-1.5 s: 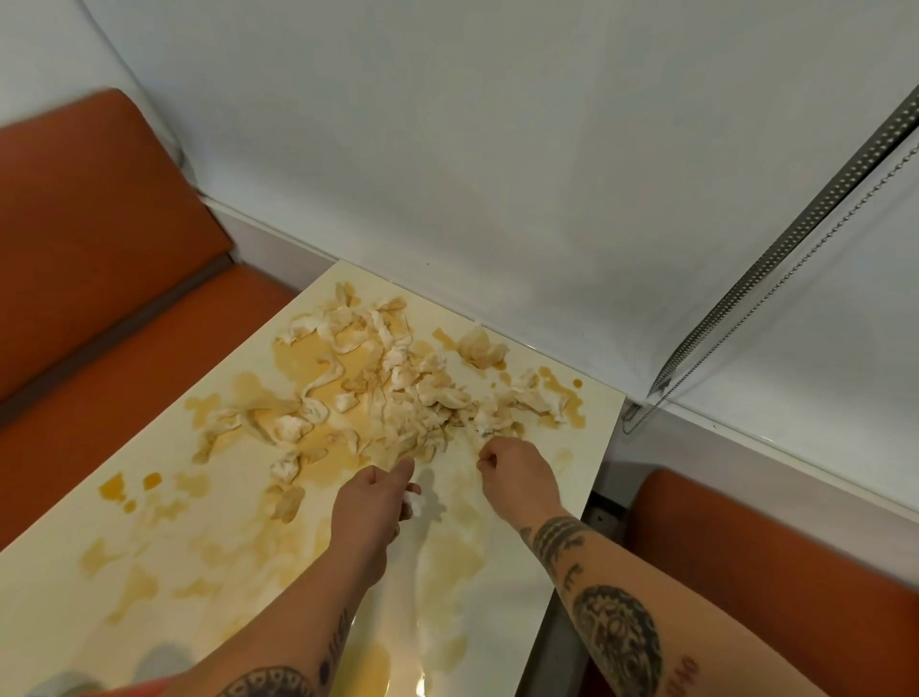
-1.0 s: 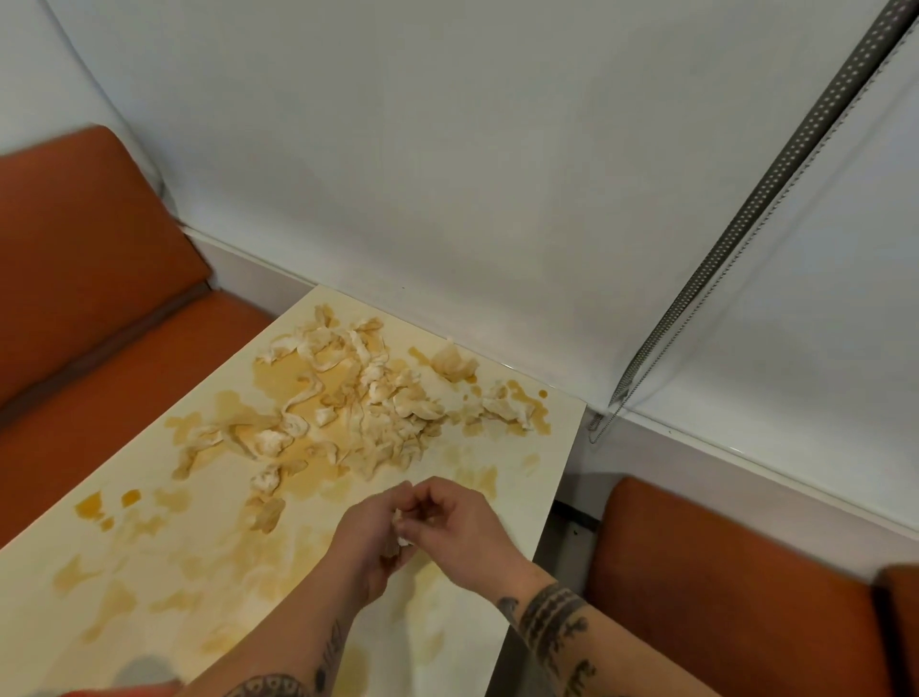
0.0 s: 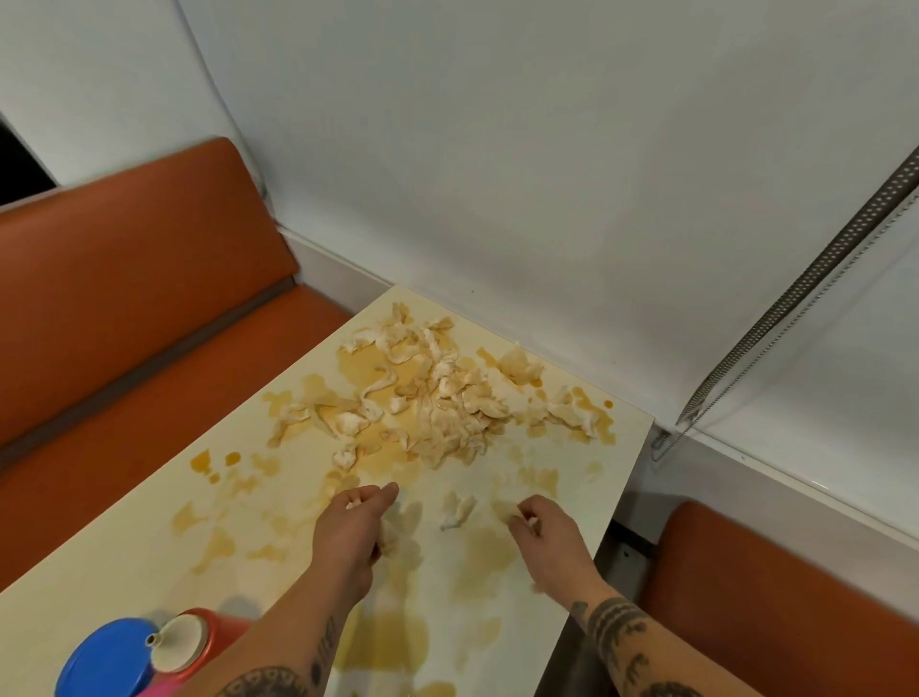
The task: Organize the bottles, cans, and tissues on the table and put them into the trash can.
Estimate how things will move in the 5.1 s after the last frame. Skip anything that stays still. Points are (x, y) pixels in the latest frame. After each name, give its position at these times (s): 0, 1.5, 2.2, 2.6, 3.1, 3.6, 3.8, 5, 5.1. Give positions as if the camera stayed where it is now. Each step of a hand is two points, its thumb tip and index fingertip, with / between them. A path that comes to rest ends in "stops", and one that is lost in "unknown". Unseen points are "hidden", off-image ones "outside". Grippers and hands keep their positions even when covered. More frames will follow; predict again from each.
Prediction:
crumpled white tissue wad: (366, 514) hidden outside outside outside hidden hidden hidden hidden
small stained tissue wad: (339, 486) (392, 473) outside outside outside hidden hidden hidden hidden
left hand: (393, 482)/(384, 497) (346, 542)/(350, 549) outside/(593, 695) outside outside outside outside (464, 476)/(473, 476) (456, 479)/(467, 479)
right hand: (512, 514)/(514, 526) (376, 474)/(379, 476) outside outside outside outside outside (579, 450)/(575, 440) (576, 431)/(576, 418)

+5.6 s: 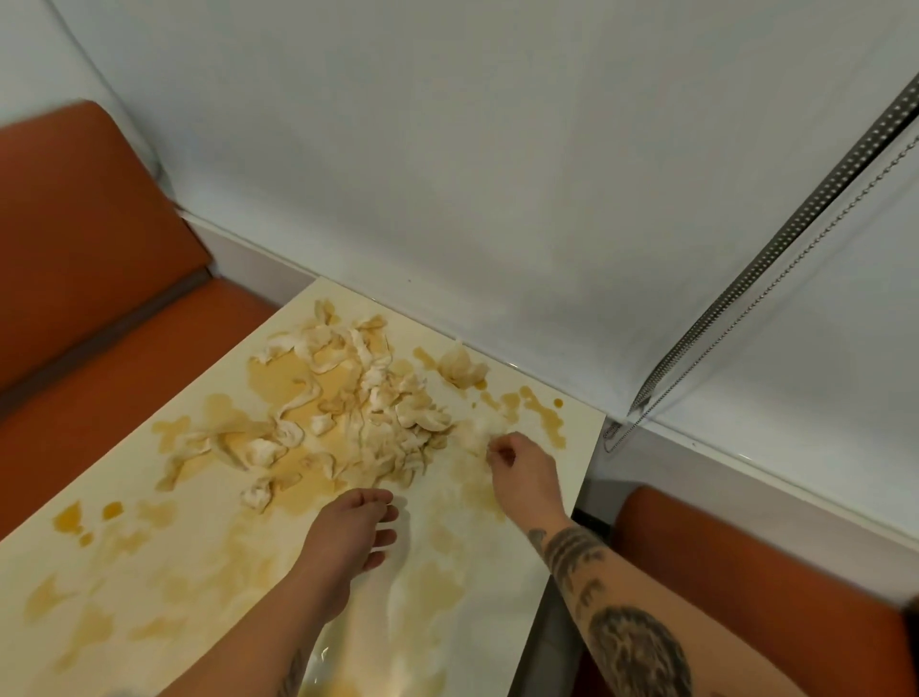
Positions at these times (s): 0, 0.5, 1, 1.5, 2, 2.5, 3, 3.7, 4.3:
twisted white tissue: (495, 448) (393, 514) (345, 527) (339, 553) (358, 568) (271, 685) outside outside hidden
soaked yellowish tissue clump: (461, 368) (461, 368) (455, 365) (440, 427) (441, 449) (397, 563) outside outside hidden
left hand: (379, 506)/(392, 501) (379, 460)/(398, 488) (342, 497)/(350, 488) (331, 503)/(346, 504) (349, 525)/(359, 526) (260, 665)/(249, 646) outside outside outside
right hand: (495, 454)/(486, 450) (436, 502)/(412, 502) (471, 382)/(452, 349) (436, 446)/(443, 419) (427, 458)/(437, 448) (406, 548)/(392, 547) outside outside outside

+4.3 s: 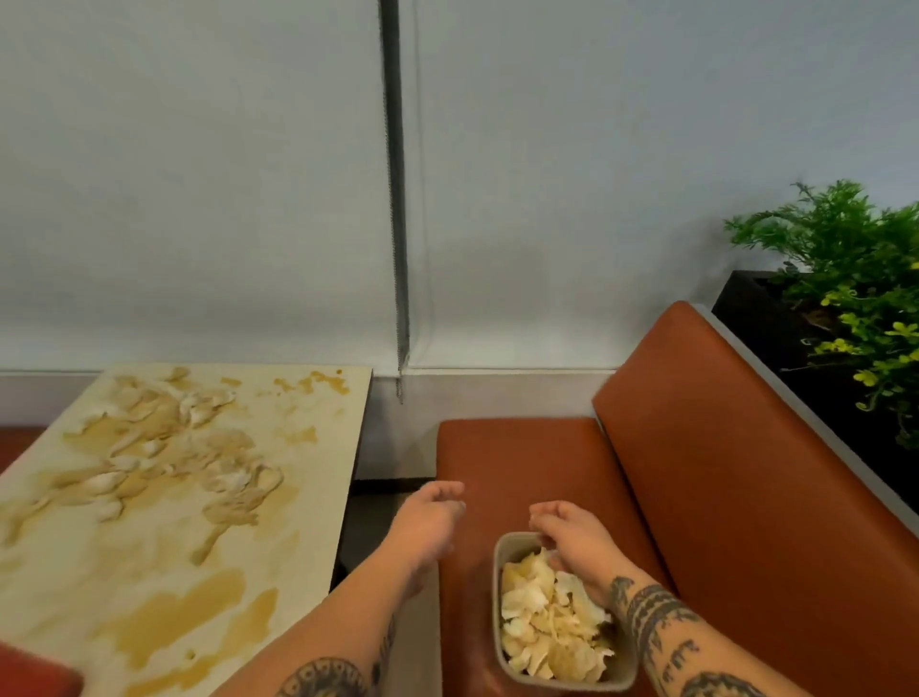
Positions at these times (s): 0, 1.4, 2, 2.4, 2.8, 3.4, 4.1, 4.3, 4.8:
soggy stained tissue bunch: (238, 500) (208, 471) (186, 450) (176, 546) (140, 588) (167, 574) (191, 536) (184, 567) (395, 526)
pale tissue scrap: hidden hidden hidden (221, 454) (221, 454) (215, 459) (221, 492) (282, 491) (529, 512)
left hand: (459, 503)/(469, 490) (146, 527)/(161, 520) (147, 450)/(179, 444) (150, 529)/(162, 525) (85, 553)/(128, 557) (132, 542)/(157, 540) (162, 521)/(184, 509) (155, 517)/(169, 520) (381, 497)/(389, 494)
right hand: (535, 516)/(528, 513) (199, 455)/(202, 460) (189, 411)/(184, 421) (207, 500)/(177, 509) (184, 535)/(165, 524) (225, 468)/(227, 460) (203, 518)/(210, 505) (257, 484)/(270, 491) (516, 483)/(514, 487)

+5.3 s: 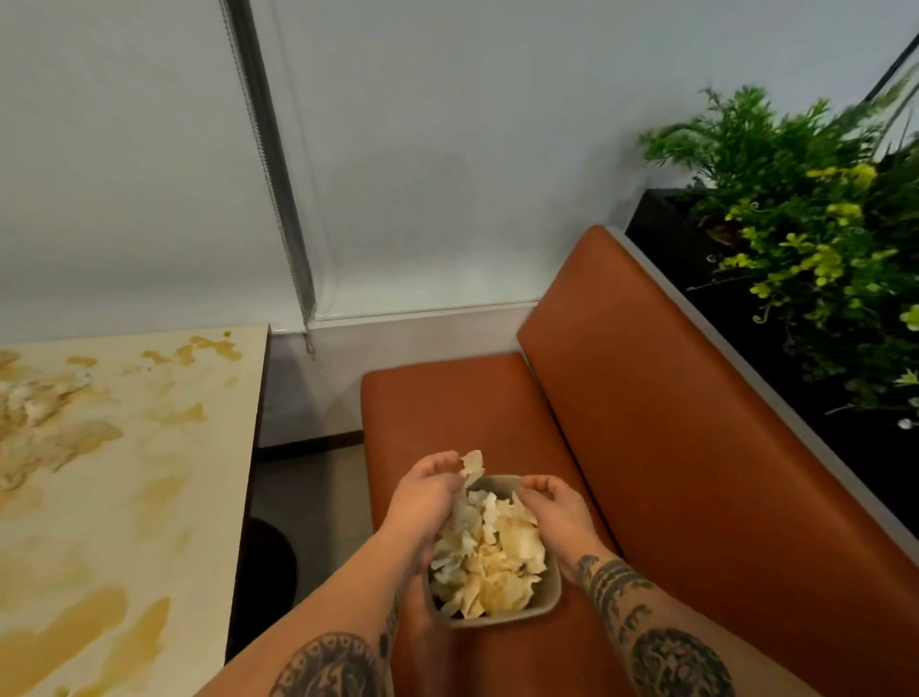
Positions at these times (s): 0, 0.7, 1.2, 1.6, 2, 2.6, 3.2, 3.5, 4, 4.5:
bunch of wet tissue strips: hidden outside outside outside outside outside outside outside outside (34, 609)
left hand: (459, 478)/(462, 459) (372, 485)/(380, 473) (131, 547)/(145, 525) outside outside outside outside outside outside outside
right hand: (515, 492)/(518, 487) (471, 473)/(466, 469) (271, 502)/(263, 502) (77, 523)/(57, 526) outside outside outside outside outside (26, 443)/(18, 467)

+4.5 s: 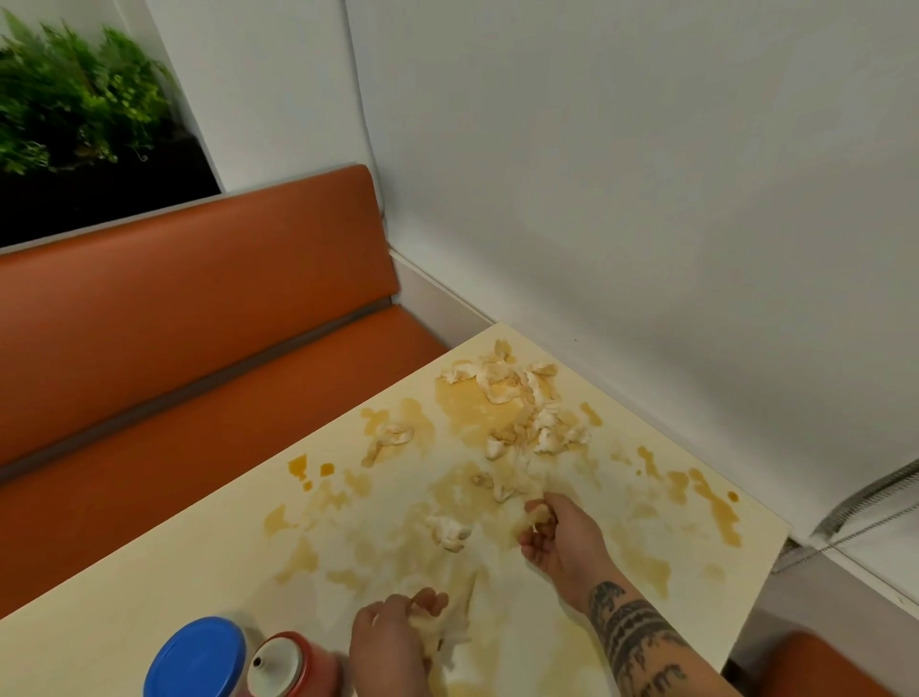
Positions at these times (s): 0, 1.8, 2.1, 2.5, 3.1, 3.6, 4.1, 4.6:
bunch of wet tissue strips: (442, 621) hidden (500, 653) outside outside outside hidden hidden

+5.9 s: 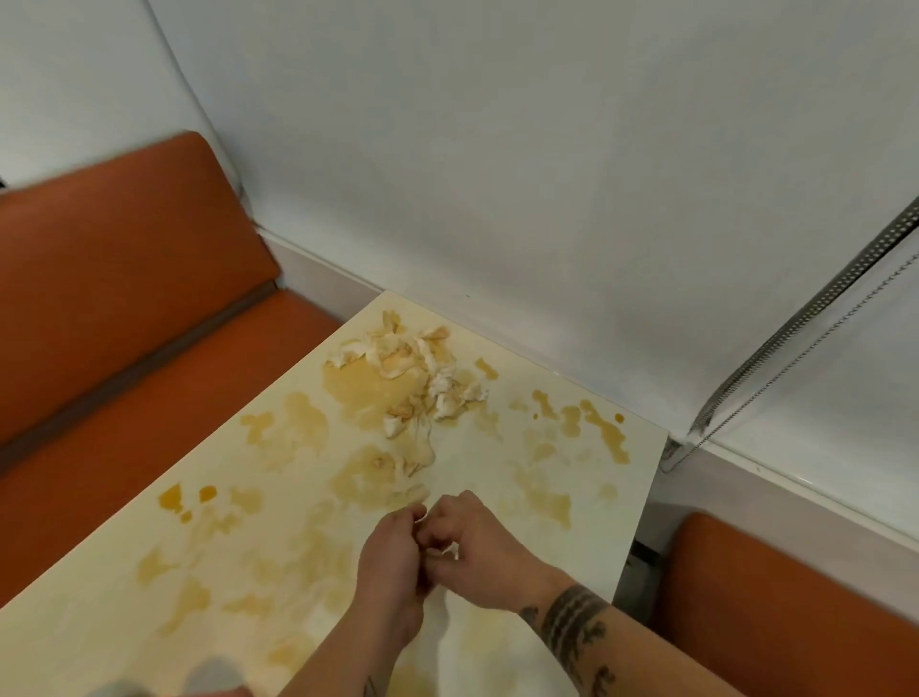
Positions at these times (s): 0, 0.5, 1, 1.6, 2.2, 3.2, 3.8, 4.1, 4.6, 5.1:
crumpled stained tissue bunch: (422, 535) (360, 604) (370, 600) (375, 576) (423, 595) outside outside hidden hidden hidden
white tissue clump: (442, 397) (442, 397) (442, 397) (433, 407) (446, 567) outside outside hidden hidden hidden
left hand: (418, 521)/(430, 516) (335, 540)/(358, 549) (345, 544)/(364, 544) (350, 530)/(366, 523) (404, 538)/(441, 556) outside outside outside outside outside
right hand: (424, 561)/(414, 563) (408, 496)/(400, 486) (443, 451)/(434, 476) (425, 465)/(427, 457) (429, 556)/(466, 574) outside outside outside outside outside

